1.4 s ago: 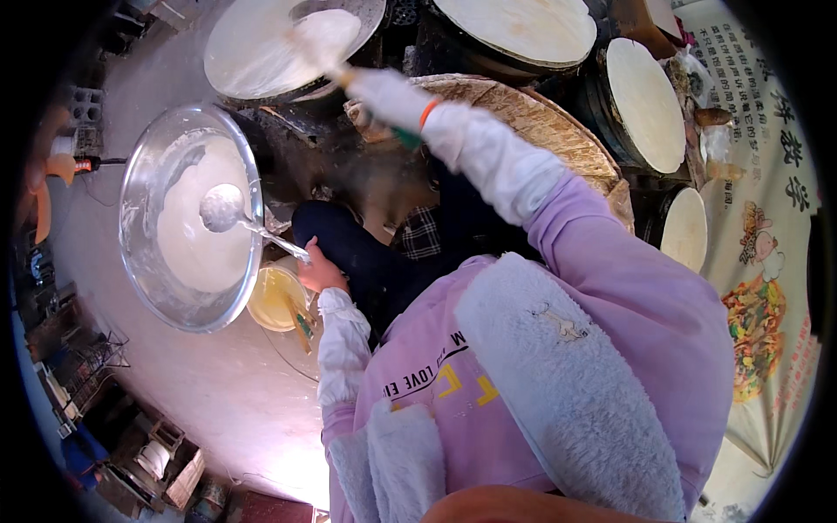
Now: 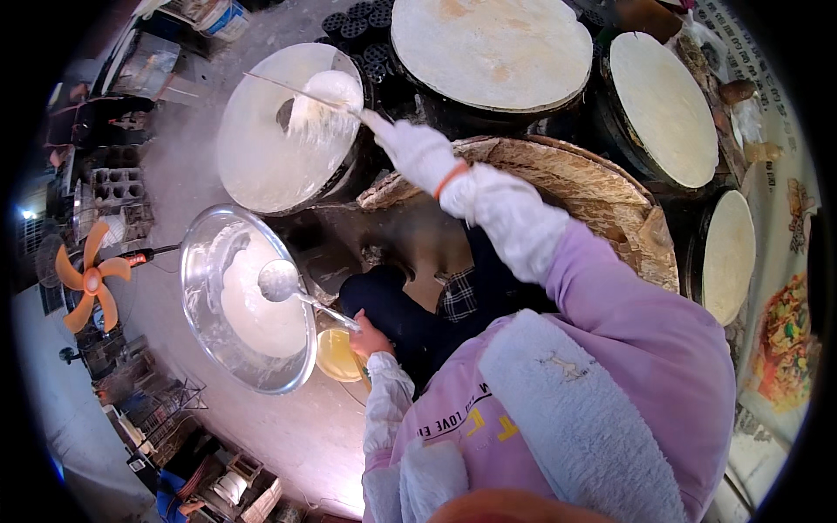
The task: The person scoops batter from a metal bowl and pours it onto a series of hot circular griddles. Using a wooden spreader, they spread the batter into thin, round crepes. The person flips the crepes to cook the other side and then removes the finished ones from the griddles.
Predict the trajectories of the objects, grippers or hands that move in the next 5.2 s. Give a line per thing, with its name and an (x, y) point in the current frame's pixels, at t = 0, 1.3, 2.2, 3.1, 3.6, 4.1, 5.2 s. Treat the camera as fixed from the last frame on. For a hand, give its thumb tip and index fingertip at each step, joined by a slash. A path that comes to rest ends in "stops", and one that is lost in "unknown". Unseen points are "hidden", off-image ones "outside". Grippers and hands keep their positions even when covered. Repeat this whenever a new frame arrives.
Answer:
metal ladle: (303, 298) (284, 249) (220, 221) (356, 268) (381, 228) (409, 178) (709, 250)
wooden spreader with green handle: (343, 109) (355, 70) (339, 100) (429, 291) (398, 286) (419, 242) (689, 238)
thin round crepe: (490, 47) (490, 47) (490, 47) (490, 47) (490, 47) outside (497, 510)
left hand: (358, 316)/(360, 312) (296, 288)/(308, 268) (228, 238)/(239, 216) (338, 288)/(367, 274) (373, 265)/(395, 244) (398, 214)/(418, 199) (710, 238)/(703, 238)
right hand: (391, 142)/(368, 115) (367, 90)/(361, 72) (361, 128)/(354, 109) (448, 308)/(439, 323) (553, 115)/(549, 92) (620, 27)/(625, 22) (459, 508)/(456, 507)

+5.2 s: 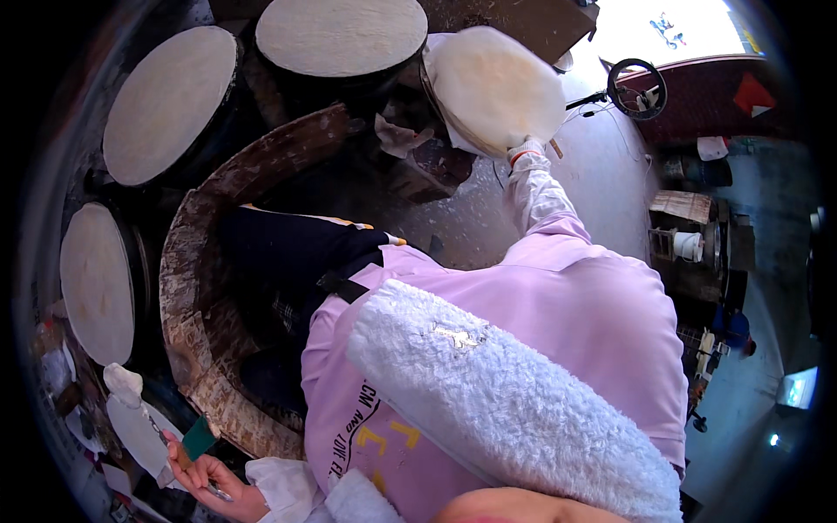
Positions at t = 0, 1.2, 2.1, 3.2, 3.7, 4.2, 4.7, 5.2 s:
metal ladle: (154, 425) outside outside (380, 455) (382, 454) (386, 451) stops
wooden spreader with green handle: (186, 454) outside (259, 520) (268, 522) outside outside outside outside
left hand: (173, 462)/(162, 435) outside outside (398, 428)/(394, 425) (395, 430)/(393, 424) (398, 427)/(395, 423) stops
right hand: (526, 131)/(528, 130) (315, 511)/outside (271, 514)/(258, 512) (275, 511)/(267, 513) (277, 520)/(270, 520) (261, 520)/outside (257, 520)/outside outside

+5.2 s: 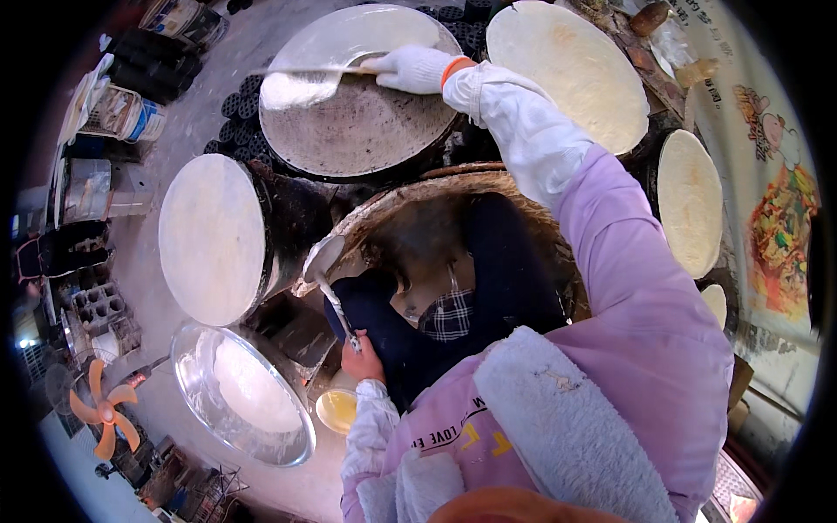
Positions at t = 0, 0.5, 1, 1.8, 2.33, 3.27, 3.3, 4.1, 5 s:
metal ladle: (328, 293) (326, 299) (335, 290) (319, 304) (317, 307) (333, 266) (336, 262) stops
wooden spreader with green handle: (353, 69) (334, 89) (409, 135) (309, 189) (412, 183) (457, 172) (453, 193) (467, 82) (486, 100)
left hand: (360, 335)/(361, 331) (361, 340)/(361, 337) (365, 335)/(366, 331) (354, 341)/(356, 336) (352, 341)/(356, 337) (367, 315)/(367, 311) stops
right hand: (381, 79)/(365, 68) (368, 90)/(351, 84) (442, 154)/(426, 136) (329, 223)/(325, 205) (408, 213)/(399, 203) (496, 205)/(479, 178) (488, 218)/(471, 190) (486, 108)/(482, 90) (493, 136)/(493, 109)

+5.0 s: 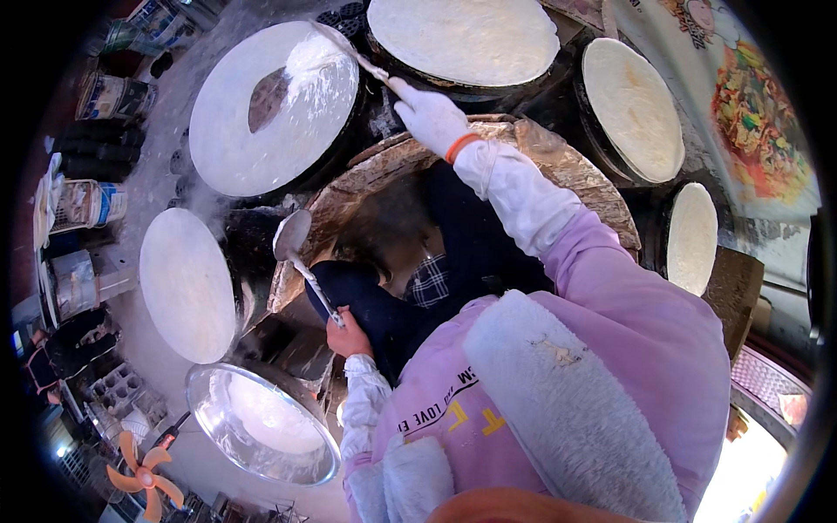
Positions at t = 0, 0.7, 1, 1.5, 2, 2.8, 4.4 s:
metal ladle: (305, 271) (251, 300) (243, 277) (220, 189) (225, 227) (217, 270) (351, 167)
wooden spreader with green handle: (379, 75) (314, 123) (338, 114) (349, 122) (291, 142) (358, 71) (360, 228)
left hand: (343, 309)/(345, 307) (283, 334)/(303, 329) (245, 309)/(260, 288) (224, 199)/(235, 197) (225, 246)/(238, 227) (227, 307)/(233, 278) (367, 216)/(369, 185)
right hand: (396, 104)/(390, 80) (343, 140)/(329, 125) (358, 134)/(345, 117) (371, 138)/(355, 120) (298, 163)/(290, 142) (371, 96)/(374, 77) (528, 129)/(531, 124)

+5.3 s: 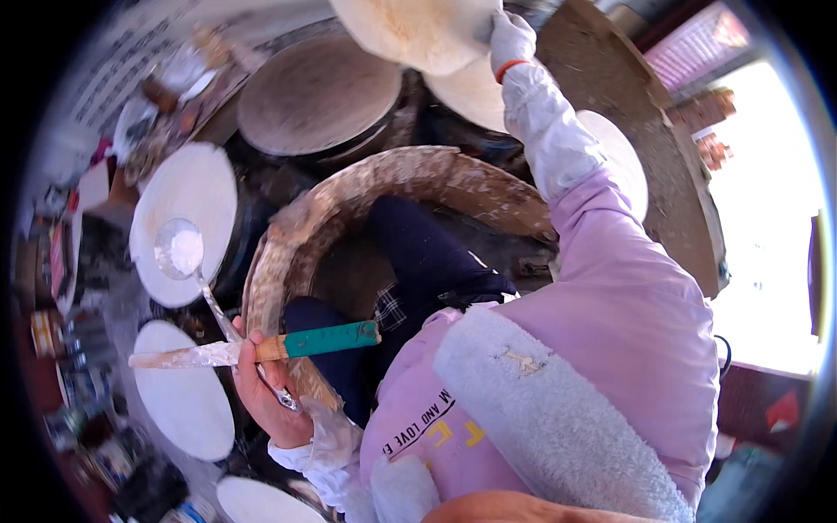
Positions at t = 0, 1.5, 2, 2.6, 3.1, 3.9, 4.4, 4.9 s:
metal ladle: (216, 307) (332, 285) (334, 480) (463, 519) (430, 521) (474, 505) (482, 497) outside
wooden spreader with green handle: (258, 349) (366, 379) (359, 493) outside (420, 521) outside outside outside
thin round crepe: (418, 24) (639, 273) stops
left hand: (244, 348)/(241, 319) (361, 393)/(350, 348) (360, 462)/(346, 455) (466, 509)/(462, 504) (437, 520)/(431, 515) (487, 502)/(491, 498) (491, 496)/(494, 491) (464, 517)/(454, 515)
right hand: (497, 13)/(494, 14) (629, 271)/(635, 266) (410, 437)/(347, 450) (417, 520)/(415, 517) (424, 514)/(426, 515) outside outside/(433, 518) outside

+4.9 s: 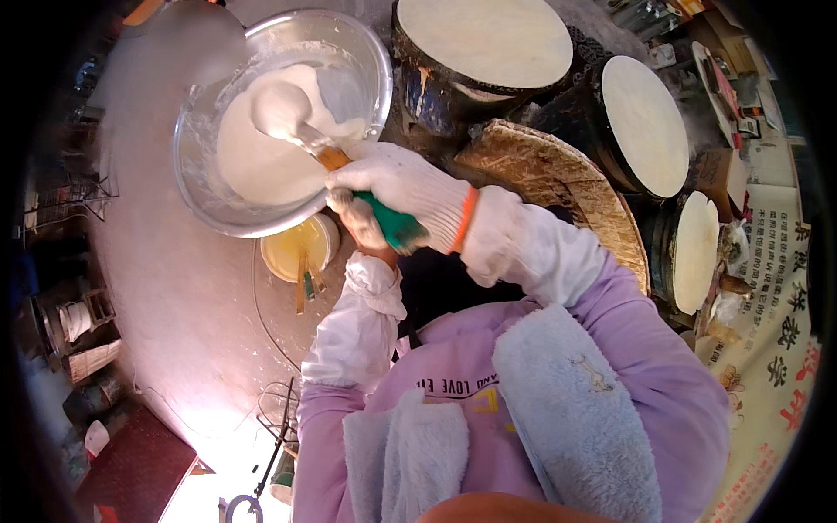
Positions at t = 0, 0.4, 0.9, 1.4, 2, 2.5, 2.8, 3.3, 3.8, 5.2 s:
metal ladle: (298, 133) (194, 150) (280, 157) (742, 191) (693, 403) (703, 386) (719, 374) (642, 294) (606, 279) (602, 264)
wooden spreader with green handle: (335, 160) (305, 96) (473, 118) (672, 336) (653, 438) (645, 405) (643, 410) (628, 425) (651, 405) (666, 386)
left hand: (335, 178)/(347, 169) (193, 182)/(218, 157) (258, 197)/(284, 180) (733, 188)/(718, 188) (690, 401)/(684, 399) (685, 367)/(698, 368) (705, 365)/(704, 360) (614, 292)/(606, 288) (577, 270)/(576, 270) (576, 263)/(573, 263)
right hand: (334, 182)/(328, 184) (360, 152)/(325, 95) (500, 203)/(502, 159) (649, 350)/(661, 338) (642, 437)/(643, 436) (637, 400)/(637, 402) (639, 402)/(638, 405) (617, 419)/(619, 426) (644, 399)/(644, 403) (656, 396)/(661, 392)

